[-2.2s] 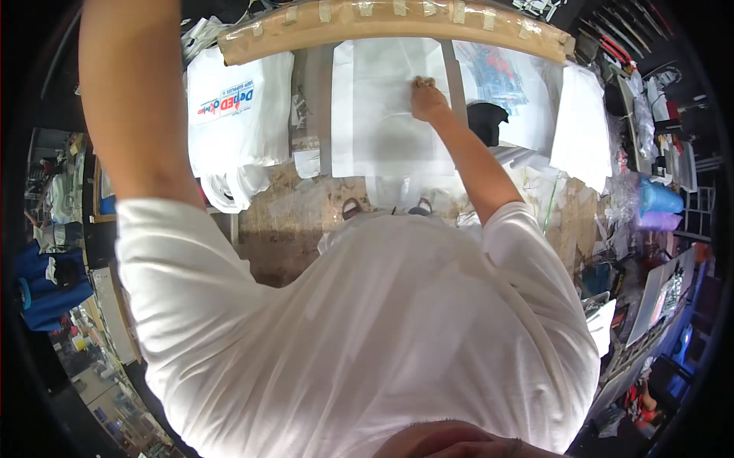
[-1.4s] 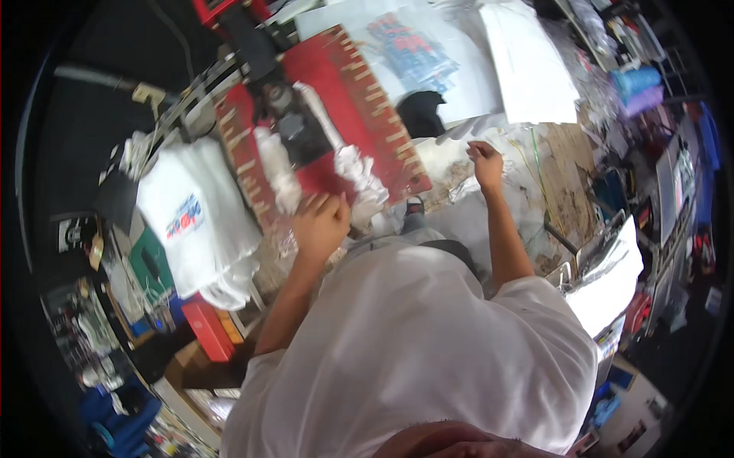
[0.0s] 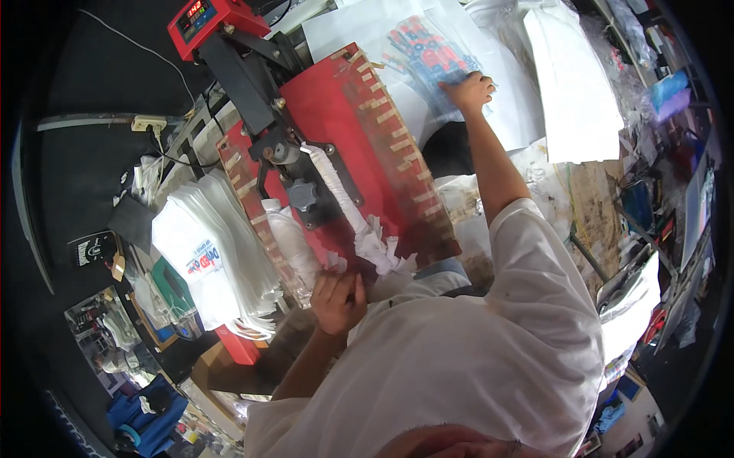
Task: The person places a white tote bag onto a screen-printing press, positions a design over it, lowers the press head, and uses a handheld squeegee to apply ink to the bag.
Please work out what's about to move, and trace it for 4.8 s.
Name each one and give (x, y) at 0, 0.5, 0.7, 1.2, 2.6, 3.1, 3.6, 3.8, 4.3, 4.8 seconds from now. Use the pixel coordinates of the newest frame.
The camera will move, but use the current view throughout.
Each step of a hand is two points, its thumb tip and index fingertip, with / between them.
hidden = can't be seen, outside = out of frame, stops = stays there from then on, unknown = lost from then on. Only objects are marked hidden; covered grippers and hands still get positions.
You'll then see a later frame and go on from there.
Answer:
red heat press head with wrapped handle: (336, 177) (316, 192) (306, 217) (243, 295) stops
translucent logo transfer film: (447, 69) (439, 84) (422, 120) (528, 312) (457, 277) (371, 241) (370, 226) stops
white tote bag: (347, 339) (347, 339) (347, 339) (347, 339) (347, 339) (347, 339) (347, 339) (335, 276) (340, 234) (342, 227)
left hand: (355, 277)/(354, 277) (361, 272)/(358, 273) (362, 272)/(359, 273) (455, 402)/(509, 331) (412, 297)/(411, 280) (327, 271)/(323, 262) (304, 238)/(302, 231) (289, 189)/(284, 195) (294, 182)/(281, 189) (293, 188)/(282, 195)
right hand: (442, 84)/(475, 77) (441, 79)/(446, 72) (442, 115)/(439, 98) (576, 327)/(585, 288) (484, 283)/(477, 277) (415, 233)/(410, 223) (415, 193)/(420, 188) (391, 141)/(405, 133) (398, 127)/(404, 119) (392, 130)/(402, 123)

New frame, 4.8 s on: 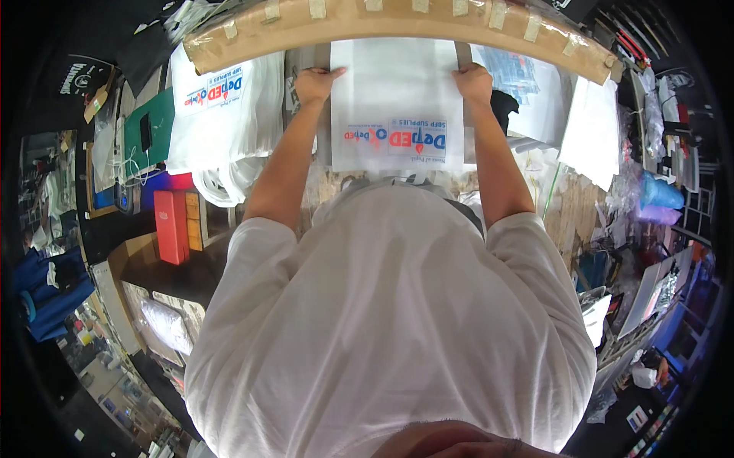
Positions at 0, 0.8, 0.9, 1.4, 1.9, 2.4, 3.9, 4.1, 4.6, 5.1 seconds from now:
translucent logo transfer film: (396, 139) (394, 116) (395, 100) (398, 86) stops
left hand: (342, 72)/(323, 77) (341, 116)/(338, 118) (337, 103)/(334, 105) (406, 146)/(394, 111) (411, 135)/(394, 97) (410, 136)/(396, 100) (353, 130)/(337, 113) (399, 139)/(381, 106) stops
right hand: (454, 71)/(462, 71) (445, 107)/(453, 98) (446, 94)/(454, 88) (452, 90)/(457, 84) (453, 91)/(459, 86) (456, 94)/(460, 88) (451, 120)/(467, 107) (422, 129)/(442, 104) stops

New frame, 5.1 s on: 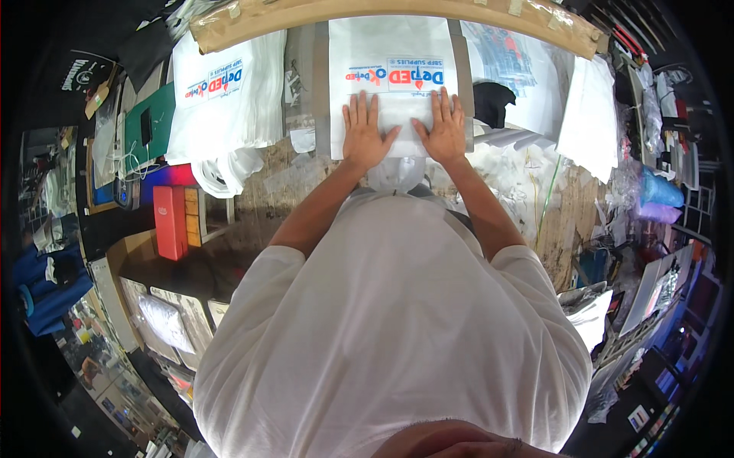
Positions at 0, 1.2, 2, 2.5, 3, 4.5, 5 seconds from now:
red heat press head with wrapped handle: (396, 5) (396, 5) outside (394, 73) (399, 74) (391, 67) (389, 66)
right hand: (415, 121)/(438, 92) (558, 202)/(542, 185) outside (389, 122)/(400, 121) (400, 112)/(408, 118) (392, 114)/(399, 116) (393, 114)/(401, 117)

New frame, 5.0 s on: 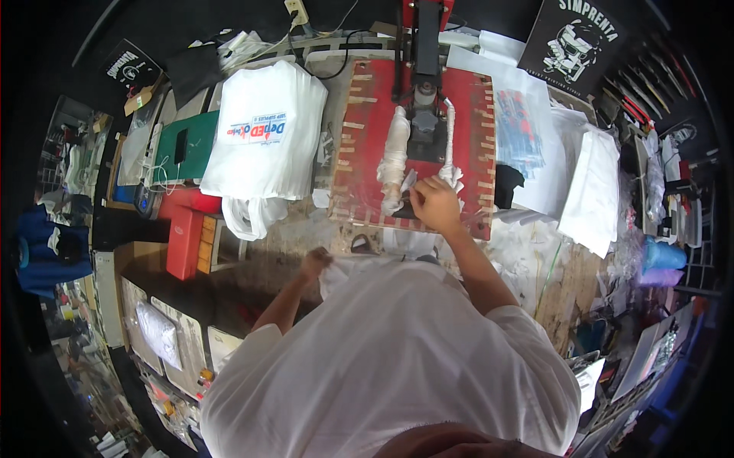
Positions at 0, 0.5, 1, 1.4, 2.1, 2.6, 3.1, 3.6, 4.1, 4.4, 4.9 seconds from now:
red heat press head with wrapped handle: (415, 143) (417, 145) (422, 143) (420, 143) (431, 161) (417, 76) stops
black cloth wad: (508, 184) (508, 184) (508, 184) (508, 184) (508, 184) (504, 184) (506, 230) (436, 239) hidden hidden hidden
left hand: (332, 258)/(332, 261) (348, 269)/(338, 267) (421, 118)/(397, 98) (425, 116)/(400, 108) (411, 89)/(402, 98) (363, 275)/(367, 280) (431, 276)/(434, 264) (422, 251)/(435, 242) (394, 247)/(396, 217) (394, 249)/(393, 219) (395, 248)/(385, 209)
right hand: (413, 191)/(420, 194) (414, 191)/(421, 195) (402, 193)/(410, 199) (391, 205)/(405, 196) (389, 212)/(407, 196) (502, 187)/(509, 169) (502, 224)/(501, 211) (431, 254)/(444, 225) (381, 174)/(386, 159) (447, 166)/(450, 155) (451, 149)/(455, 136)

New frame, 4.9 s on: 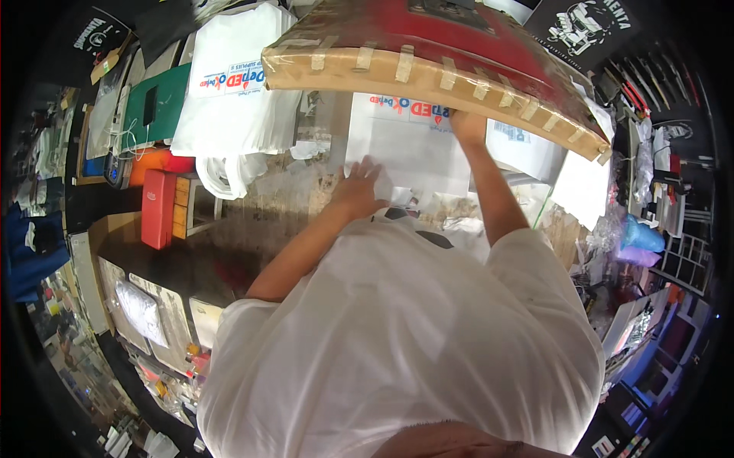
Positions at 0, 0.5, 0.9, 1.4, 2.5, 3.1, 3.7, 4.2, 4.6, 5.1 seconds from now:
translucent logo transfer film: (409, 110) (409, 110) (409, 110) (409, 110) (409, 110) (409, 110) (476, 106) hidden hidden hidden
black cloth wad: hidden (390, 98) (383, 86) (385, 83) (386, 84) (386, 92) (496, 134) (488, 193) (497, 142) (497, 142)
white tote bag: (585, 183) (585, 183) (585, 183) (585, 183) (585, 183) (585, 183) (585, 183) (585, 183) (585, 183) (592, 168)
left hand: (387, 205)/(375, 163) (380, 192)/(365, 159) (378, 190)/(362, 160) (379, 189)/(364, 158) (365, 131)/(363, 117) (364, 129)/(368, 111) (365, 135)/(356, 114) (402, 181)/(403, 152) (390, 185)/(393, 163) (394, 189)/(393, 163)
right hand: (449, 103)/(454, 90) (388, 100)/(385, 90) (376, 83)/(376, 75) (383, 75)/(376, 71) (383, 77)/(376, 71) (383, 95)/(382, 78) (500, 120)/(509, 118) (482, 195)/(483, 183) (541, 182)/(564, 182) (583, 195)/(583, 189)

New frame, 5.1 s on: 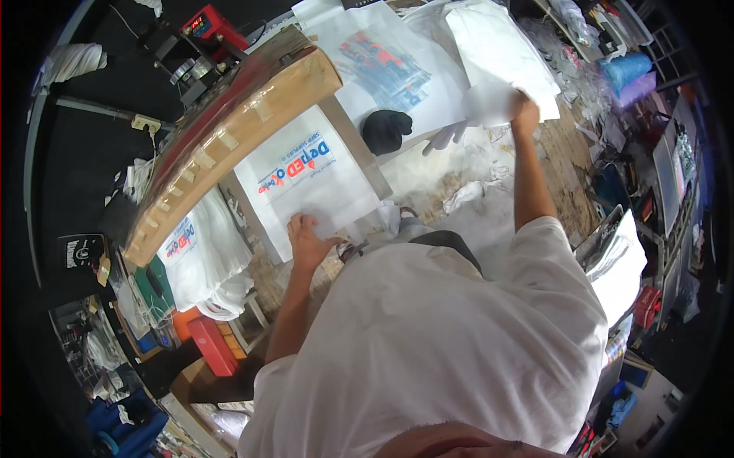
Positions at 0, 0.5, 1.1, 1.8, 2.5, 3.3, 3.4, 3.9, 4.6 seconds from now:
white tote bag: (500, 63) (480, 80) (421, 160) (329, 191) (319, 188) (263, 238) (284, 226) (306, 173) (312, 174)
left hand: (335, 238)/(316, 221) (417, 150)/(428, 150) (345, 160)/(357, 157) (272, 208)/(291, 196) (278, 225)/(280, 222) (344, 269)/(320, 220) (346, 267)/(326, 226) (316, 245)/(299, 241) (300, 262)/(302, 261)
right hand: (515, 95)/(512, 89) (525, 70)/(520, 63) (484, 159)/(494, 163) (511, 97)/(510, 103) (383, 202)/(399, 193) (308, 205)/(303, 204) (334, 197)/(328, 192) (364, 163)/(364, 155) (366, 166)/(372, 160)

